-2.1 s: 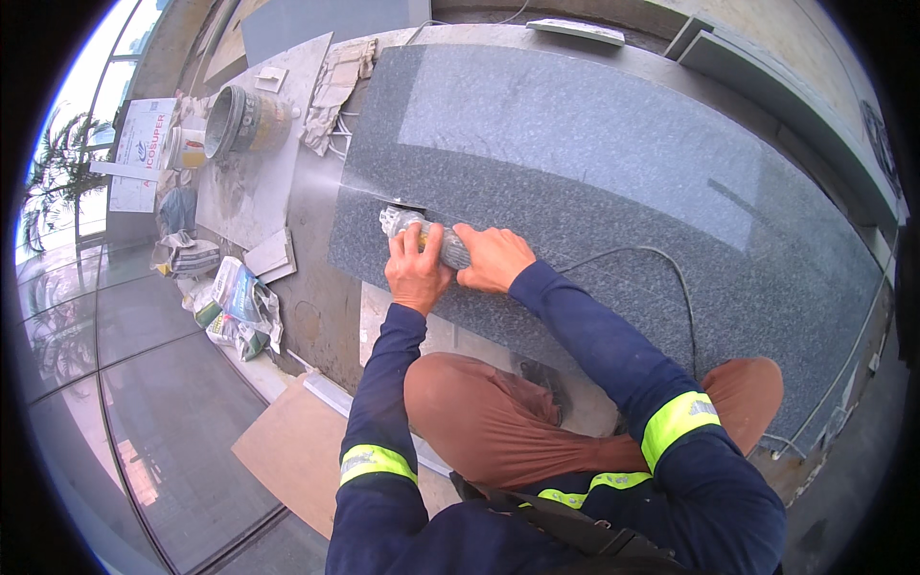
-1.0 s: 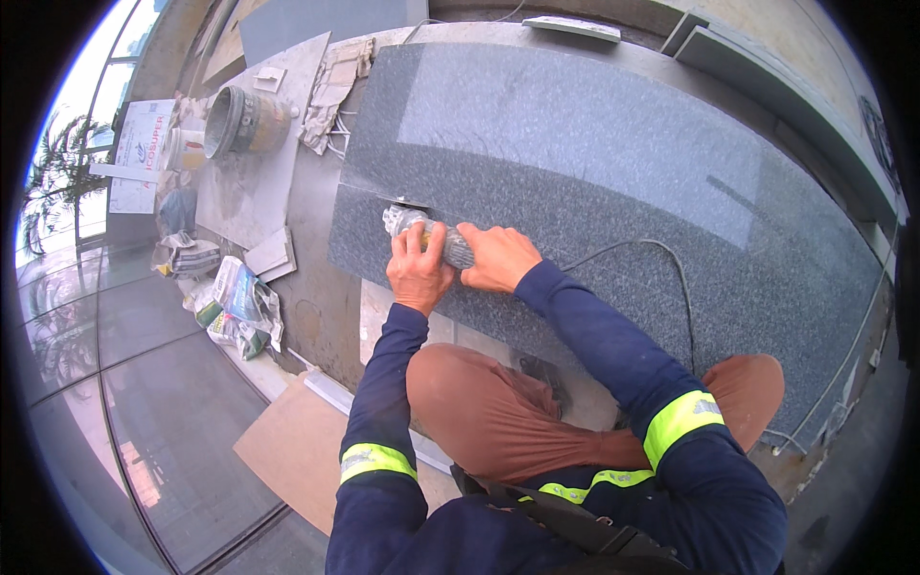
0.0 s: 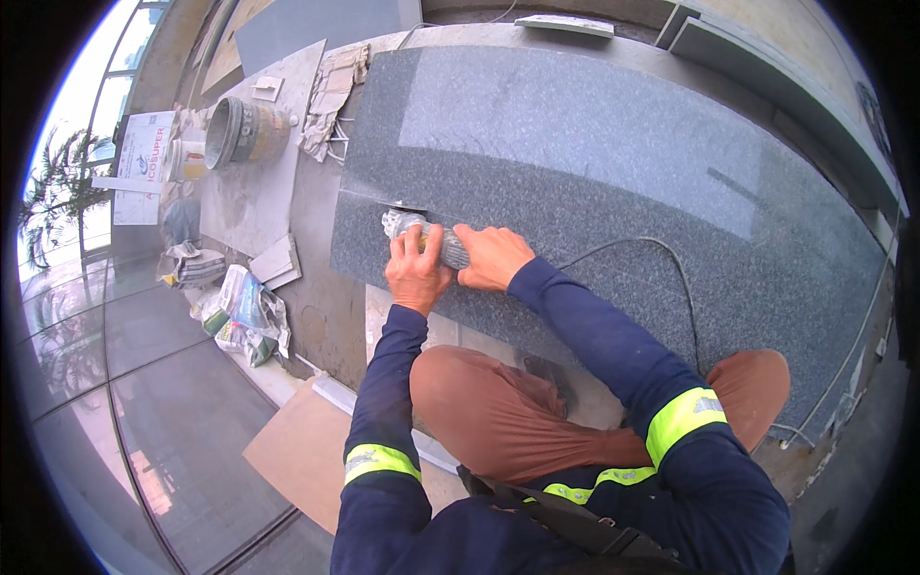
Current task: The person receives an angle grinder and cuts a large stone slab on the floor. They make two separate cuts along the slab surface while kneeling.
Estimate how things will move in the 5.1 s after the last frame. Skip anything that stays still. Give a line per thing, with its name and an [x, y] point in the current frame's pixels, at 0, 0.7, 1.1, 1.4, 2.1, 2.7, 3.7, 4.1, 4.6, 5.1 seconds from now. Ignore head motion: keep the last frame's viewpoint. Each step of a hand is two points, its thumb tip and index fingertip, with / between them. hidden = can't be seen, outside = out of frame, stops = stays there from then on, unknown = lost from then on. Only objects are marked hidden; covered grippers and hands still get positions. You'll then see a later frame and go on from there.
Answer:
left hand: [437, 263]/[438, 227] [444, 263]/[446, 229] [433, 259]/[435, 222] [440, 263]/[442, 227] [450, 264]/[453, 230] [438, 261]/[440, 225] [445, 264]/[446, 227] [450, 265]/[454, 230] [453, 267]/[458, 233] [445, 262]/[448, 227]
right hand: [470, 271]/[463, 231] [479, 275]/[471, 232] [462, 261]/[462, 234] [472, 273]/[465, 230] [485, 277]/[477, 233] [468, 267]/[465, 234] [478, 269]/[477, 244] [487, 276]/[482, 239] [492, 280]/[484, 237] [479, 269]/[476, 239]

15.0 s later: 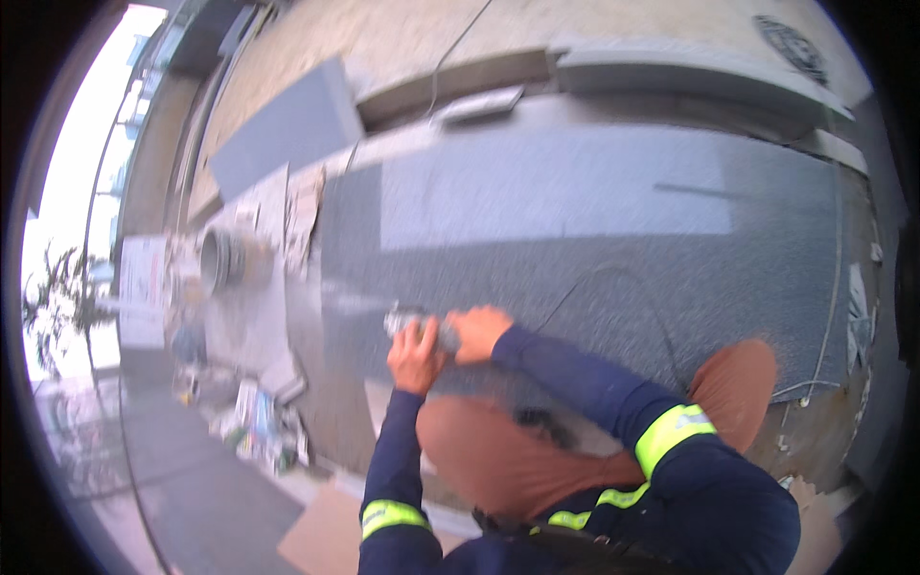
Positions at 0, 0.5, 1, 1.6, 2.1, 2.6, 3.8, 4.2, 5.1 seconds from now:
right hand: [464, 352]/[459, 324] [476, 358]/[466, 326] [483, 360]/[471, 325] [470, 350]/[463, 324] [471, 345]/[463, 321] [469, 342]/[459, 316] [474, 346]/[466, 322] [474, 346]/[463, 317] [455, 345]/[447, 316]

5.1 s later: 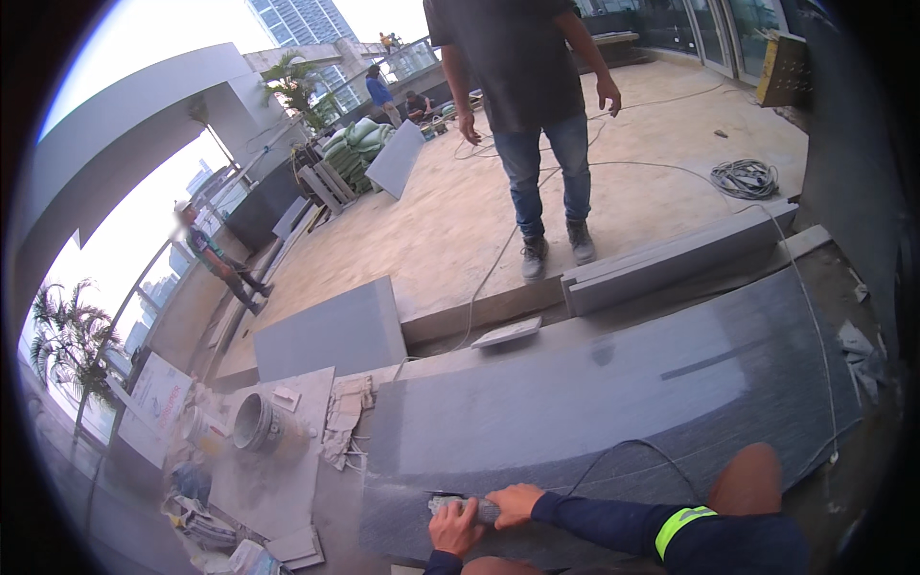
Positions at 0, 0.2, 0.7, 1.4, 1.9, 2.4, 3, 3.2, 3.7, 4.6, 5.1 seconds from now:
angle grinder: [463, 509] [425, 505] [405, 488] outside [462, 552] [649, 557] hidden hidden hidden hidden hidden
left hand: [479, 525]/[474, 503] [440, 519]/[438, 502] [408, 499]/[404, 485] outside/[520, 562] outside/[592, 552] outside/[776, 546] unknown
right hand: [499, 525]/[491, 505] [468, 526]/[453, 499] [448, 512]/[421, 476] outside/[534, 564] outside/[610, 558] unknown

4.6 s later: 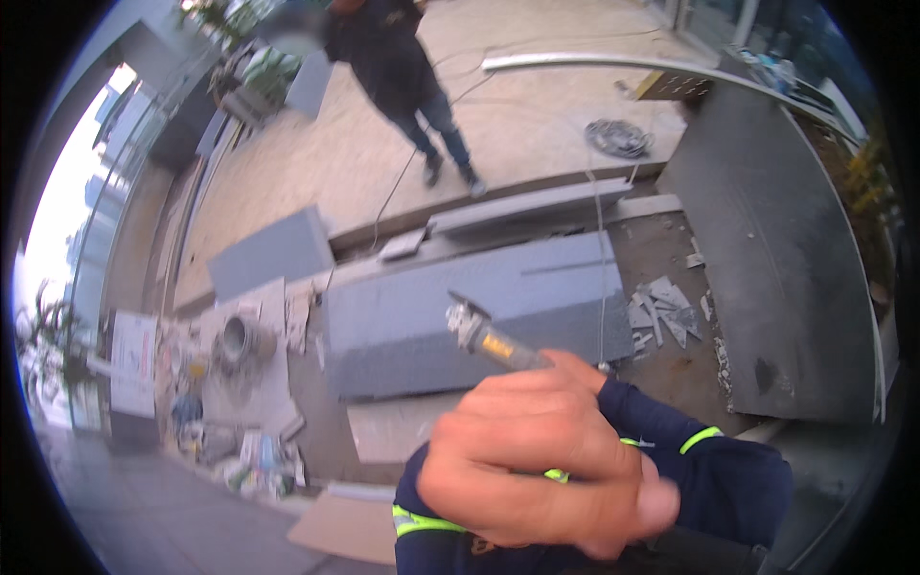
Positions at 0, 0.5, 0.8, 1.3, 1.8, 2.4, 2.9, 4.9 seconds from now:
angle grinder: [496, 344] [488, 375] [500, 394] [503, 391] [491, 413] [503, 449] [497, 451] [438, 391]
left hand: [635, 541]/[670, 498] [687, 367]/[676, 338] [519, 456]/[515, 456] [494, 495]/[494, 503] [490, 408]/[500, 404] [503, 444]/[504, 446] [498, 449]/[498, 449] [442, 390]/[453, 387]
right hand: [537, 389]/[534, 366] [542, 409]/[533, 388] [534, 435]/[530, 423] [538, 429]/[536, 413] [537, 440]/[522, 413] [600, 375]/[594, 365] [648, 360]/[652, 362] [473, 402]/[461, 379]

